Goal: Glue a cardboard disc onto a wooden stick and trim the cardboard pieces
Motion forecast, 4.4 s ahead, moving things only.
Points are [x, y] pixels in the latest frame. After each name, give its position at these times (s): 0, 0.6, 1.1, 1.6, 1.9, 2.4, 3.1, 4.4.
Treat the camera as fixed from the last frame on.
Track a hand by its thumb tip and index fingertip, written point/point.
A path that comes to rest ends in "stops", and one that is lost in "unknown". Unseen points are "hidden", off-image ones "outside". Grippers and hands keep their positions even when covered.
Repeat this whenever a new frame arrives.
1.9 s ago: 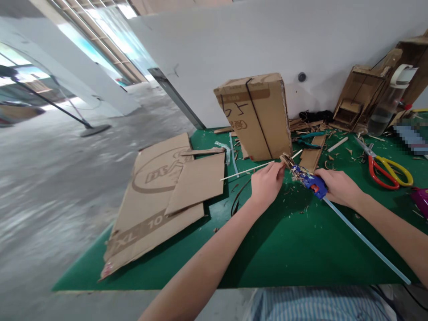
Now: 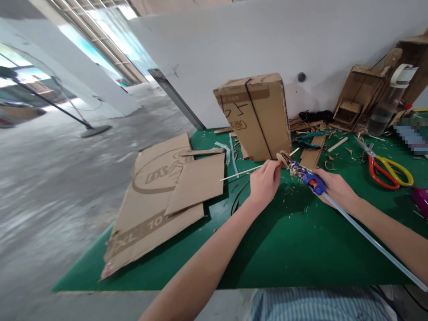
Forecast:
blue hot glue gun: [310, 179] [308, 182] [308, 181] [308, 182] [309, 183] [309, 183] [315, 189] [322, 180]
cardboard disc on a wooden stick: [284, 160] [286, 161] [284, 160] [285, 158] [289, 161] [286, 159] [285, 166] [285, 168]
left hand: [278, 167]/[281, 167] [282, 164]/[284, 170] [278, 168]/[282, 167] [280, 164]/[280, 165] [285, 164]/[283, 159] [282, 164]/[277, 152] [282, 167]/[283, 161] [283, 170]/[282, 155]

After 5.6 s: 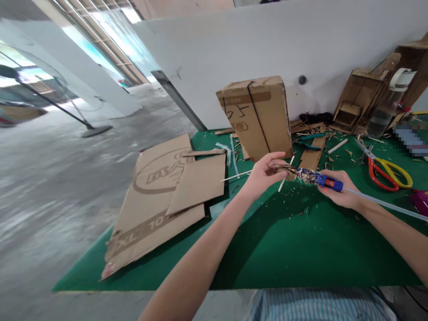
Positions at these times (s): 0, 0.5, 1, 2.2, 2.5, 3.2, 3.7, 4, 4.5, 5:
blue hot glue gun: [321, 180] [324, 177] [323, 178] [331, 158] [335, 157] [333, 157] [336, 156] [333, 157] [337, 157] [347, 153]
cardboard disc on a wooden stick: [287, 171] [285, 166] [288, 168] [309, 184] [306, 181] [300, 179] [303, 177] [303, 180] [305, 177] [313, 170]
left hand: [288, 174]/[286, 155] [282, 163]/[282, 156] [285, 165]/[286, 162] [305, 185]/[302, 169] [302, 181]/[299, 176] [296, 176]/[294, 178] [291, 170]/[290, 166] [297, 177]/[298, 174] [289, 167]/[287, 172] [258, 152]/[262, 164]
right hand: [319, 188]/[317, 186] [319, 184]/[317, 180] [317, 187]/[317, 179] [316, 169]/[318, 164] [319, 167]/[322, 162] [317, 171]/[319, 164] [319, 169]/[323, 163] [318, 170]/[320, 163] [320, 168]/[323, 162] [328, 160]/[333, 155]

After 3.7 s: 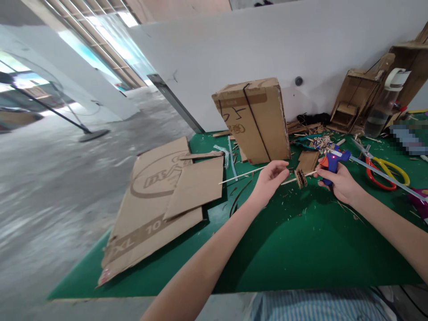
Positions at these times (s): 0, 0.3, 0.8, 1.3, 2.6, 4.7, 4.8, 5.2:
blue hot glue gun: [333, 156] [331, 157] [334, 158] [344, 153] [332, 162] [323, 167] stops
cardboard disc on a wooden stick: [301, 178] [301, 181] [303, 178] [311, 170] [276, 158] hidden hidden [286, 162]
left hand: [288, 171]/[288, 167] [295, 178]/[295, 175] [286, 168]/[285, 173] [255, 154]/[260, 166] [273, 168]/[275, 168] unknown
right hand: [317, 169]/[320, 163] [316, 171]/[317, 164] [317, 168]/[321, 163] [325, 161]/[330, 155] [319, 169]/[316, 170] [311, 179]/[316, 184] [310, 179]/[316, 184] [311, 177]/[313, 180]

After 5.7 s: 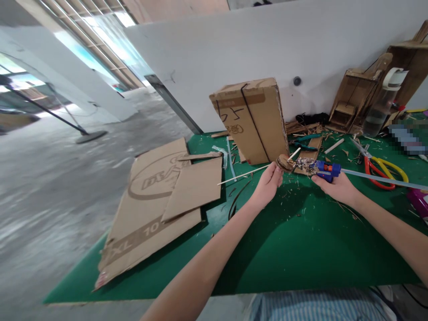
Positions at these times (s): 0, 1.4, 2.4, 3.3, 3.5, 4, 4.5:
left hand: [283, 166]/[284, 172] [280, 165]/[280, 177] [278, 165]/[284, 175] [279, 165]/[280, 178] stops

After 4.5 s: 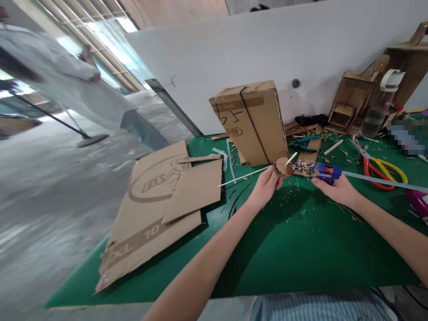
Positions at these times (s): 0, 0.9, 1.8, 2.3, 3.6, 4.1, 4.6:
blue hot glue gun: [324, 169] [324, 171] [324, 171] [324, 172] [332, 162] [330, 163] [328, 165]
cardboard disc on a wooden stick: [284, 167] [283, 165] [284, 166] [284, 166] [278, 164] [288, 181] [285, 172]
left hand: [280, 168]/[279, 182] [281, 168]/[280, 174] [282, 171]/[281, 174] [283, 171]/[280, 173] [273, 165]/[274, 165] [287, 175]/[287, 178] [286, 160]/[287, 167]
right hand: [310, 181]/[316, 186] [311, 182]/[317, 186] [310, 182]/[316, 187] [310, 182]/[317, 187] [318, 168]/[318, 171] unknown

